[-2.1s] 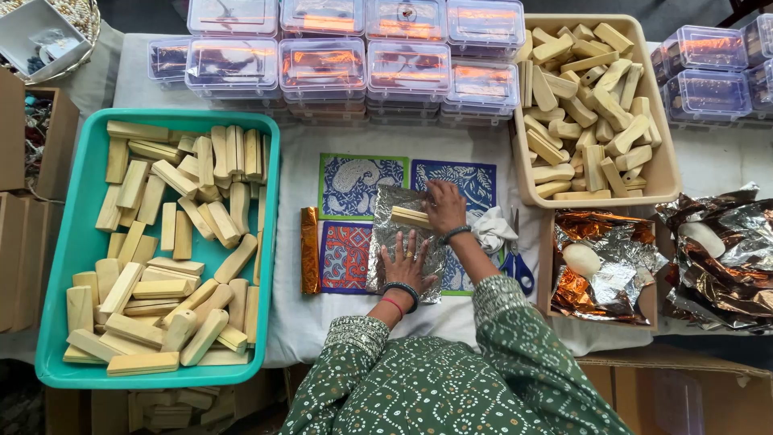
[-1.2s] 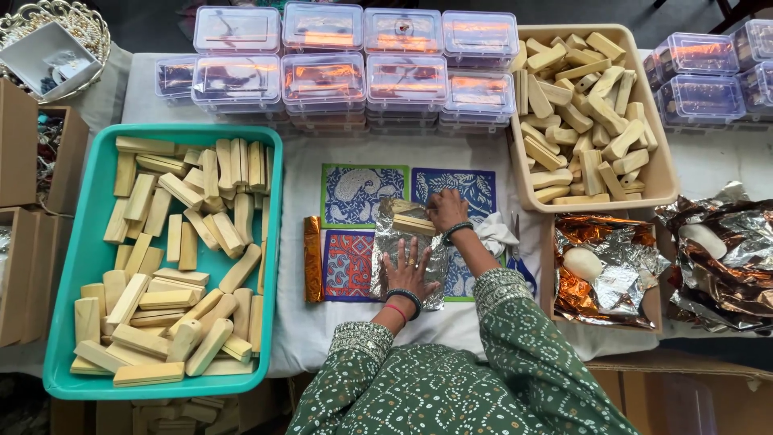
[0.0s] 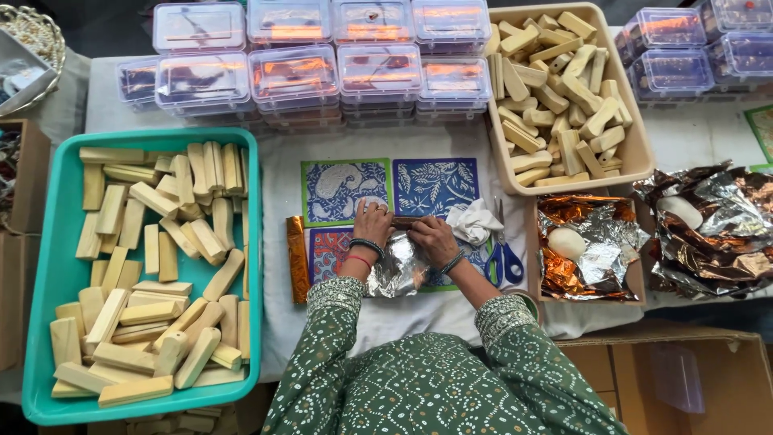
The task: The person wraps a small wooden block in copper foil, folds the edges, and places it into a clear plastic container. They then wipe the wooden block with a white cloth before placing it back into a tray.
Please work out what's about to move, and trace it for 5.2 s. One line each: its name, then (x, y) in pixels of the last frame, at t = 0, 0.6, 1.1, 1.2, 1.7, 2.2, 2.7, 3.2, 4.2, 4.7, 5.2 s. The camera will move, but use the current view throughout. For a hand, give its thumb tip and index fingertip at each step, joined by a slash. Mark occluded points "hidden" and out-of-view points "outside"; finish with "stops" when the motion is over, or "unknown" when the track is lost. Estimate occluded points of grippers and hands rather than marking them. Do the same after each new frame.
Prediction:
copper and silver foil sheet: (396, 254) (401, 235) (403, 232) (403, 230) (398, 238) (397, 235) (395, 241) (395, 243) (387, 241) stops
left hand: (393, 230)/(391, 216) (392, 228)/(388, 214) (392, 228)/(389, 212) (392, 228)/(389, 211) (392, 229)/(385, 208) (378, 229)/(377, 210) (396, 239)/(395, 232) (372, 223)/(380, 227) (346, 230)/(341, 223) (407, 278)/(409, 253) (407, 276)/(413, 270)
right hand: (415, 238)/(409, 233) (415, 225)/(413, 206) (431, 197)/(428, 193) (411, 200)/(408, 196) (407, 223)/(404, 215) (414, 217)/(406, 212) (410, 229)/(407, 216) (409, 233)/(406, 219) (408, 228)/(399, 218) stops

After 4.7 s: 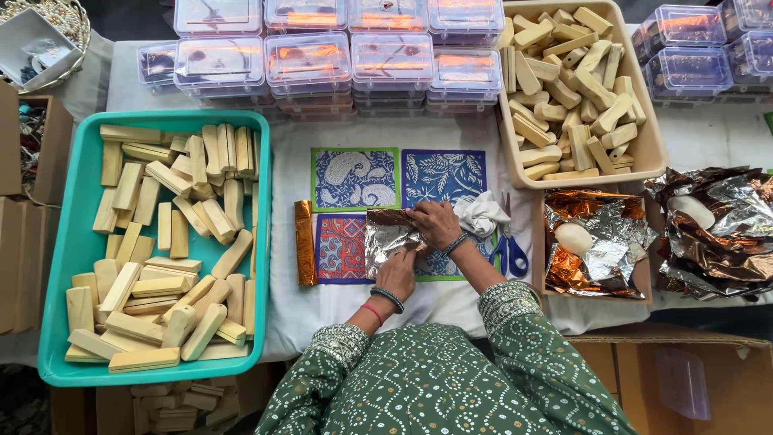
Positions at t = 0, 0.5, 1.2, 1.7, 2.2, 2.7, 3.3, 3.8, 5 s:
left hand: (412, 271)/(415, 247) (412, 269)/(418, 263) (417, 285)/(417, 283) (403, 271)/(408, 266) (405, 254)/(408, 240) (434, 294)/(427, 295) (400, 233)/(401, 215) (393, 231)/(397, 224) (429, 299)/(432, 268)
right hand: (415, 222)/(407, 212) (414, 223)/(407, 212) (415, 231)/(404, 221) (415, 228)/(409, 224) (415, 229)/(408, 224) (414, 227)/(409, 221) (413, 232)/(408, 223) (414, 245)/(410, 235) (409, 238)/(407, 224)

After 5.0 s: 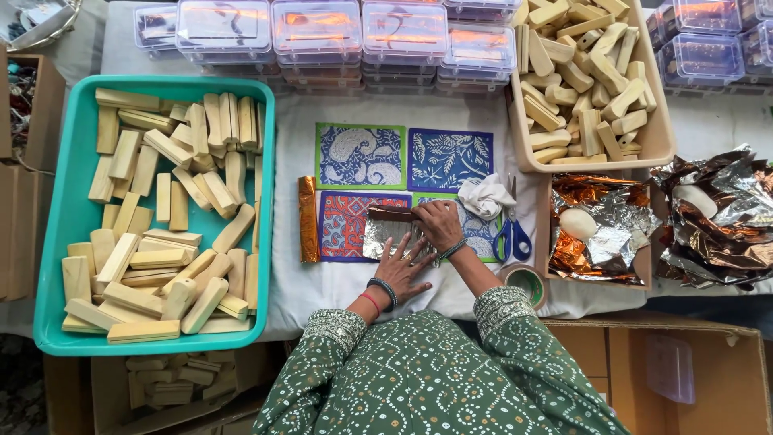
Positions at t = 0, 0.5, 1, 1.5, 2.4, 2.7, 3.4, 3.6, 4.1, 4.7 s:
left hand: (432, 285)/(435, 254) (434, 276)/(434, 245) (435, 283)/(432, 247) (435, 286)/(432, 249) (434, 290)/(436, 251) (435, 289)/(434, 252) (432, 292)/(434, 257) (431, 292)/(434, 257) (426, 293)/(429, 260) (407, 276)/(404, 262)
right hand: (414, 222)/(413, 208) (415, 208)/(412, 192) (422, 220)/(414, 196) (421, 225)/(412, 206) (416, 220)/(415, 204) (416, 223)/(414, 210) (424, 233)/(412, 217) (425, 234)/(412, 218) (426, 244)/(413, 231) (417, 246)/(410, 230)

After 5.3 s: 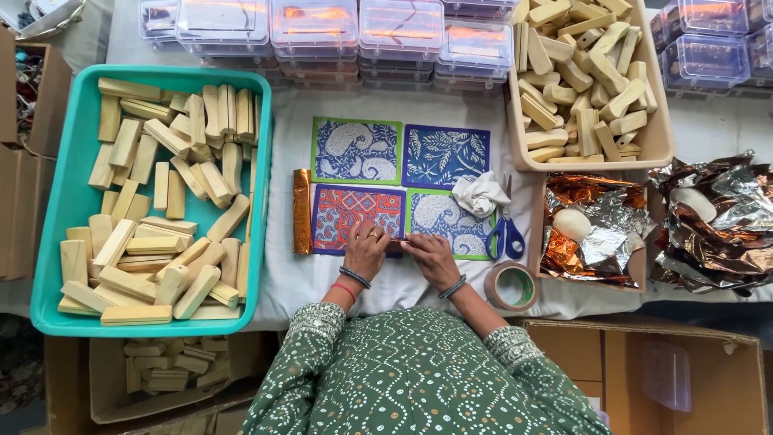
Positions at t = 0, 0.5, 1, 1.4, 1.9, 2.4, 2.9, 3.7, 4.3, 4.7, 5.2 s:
copper and silver foil sheet: (394, 245) (395, 248) (385, 228) (374, 218) (338, 210) (335, 212) (342, 213) (342, 215) (352, 213) (347, 202) (335, 196)
left hand: (383, 245)/(387, 237) (384, 259)/(383, 240) (382, 251)/(366, 240) (369, 243)/(353, 235) (339, 231)/(334, 226) (334, 233)/(328, 232) (335, 234)/(332, 235) (340, 215)/(342, 211) (353, 227)/(340, 215) (349, 230)/(334, 213) (330, 212)/(326, 213)
right hand: (414, 256)/(401, 243) (413, 260)/(410, 240) (426, 238)/(438, 220) (369, 227)/(367, 223) (337, 217)/(338, 209) (335, 217)/(345, 214) (341, 216)/(347, 215) (348, 225)/(348, 216) (348, 204)/(360, 190) (343, 196)/(359, 184) (337, 189)/(346, 177)

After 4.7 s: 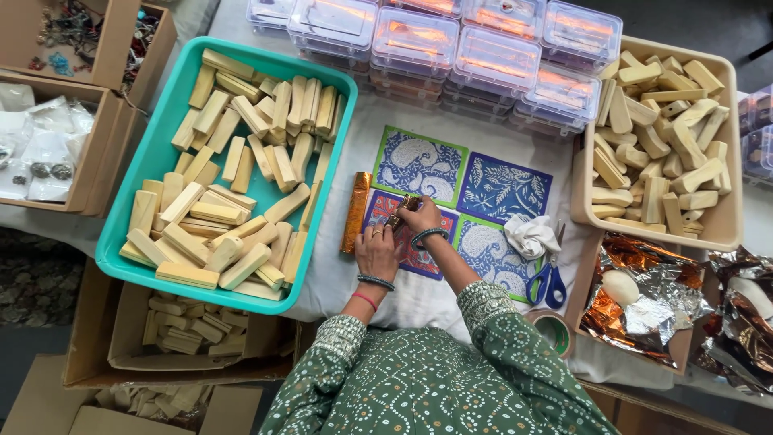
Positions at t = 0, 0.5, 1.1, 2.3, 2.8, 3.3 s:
copper and silver foil sheet: (400, 216) (388, 207) (385, 209) (376, 227) stops
left hand: (400, 245)/(390, 226) (383, 223)/(378, 223) (386, 242)/(381, 214) (421, 257)/(422, 249) (456, 291)/(461, 262) (458, 282)/(461, 256)
right hand: (398, 210)/(414, 201) (392, 201)/(402, 191) (385, 199)/(400, 190) (458, 273)/(458, 267) (614, 402)/(615, 398) outside

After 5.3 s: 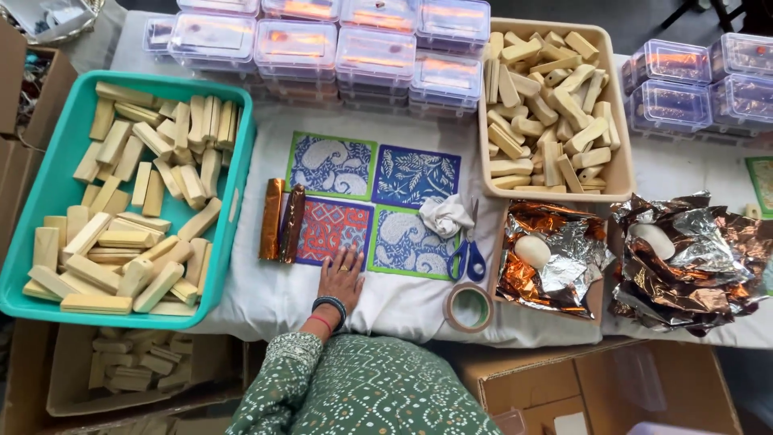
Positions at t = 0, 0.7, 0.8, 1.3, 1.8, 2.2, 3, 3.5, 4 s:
clear plastic container: hidden (391, 254) (387, 254) (379, 258) (383, 255) (393, 245) (399, 225) (418, 222) (388, 215)
white cloth: (446, 215) (446, 215) (446, 215) (446, 215) (446, 215) (446, 215) (466, 234) (388, 208) (415, 231)
left hand: (362, 277)/(360, 251) (359, 252)/(370, 238) (363, 254)/(370, 236) (401, 269)/(363, 228) (401, 274)/(355, 231) (391, 278)/(377, 236) (366, 221)/(375, 214) (395, 233)/(396, 226) (368, 220)/(371, 205)

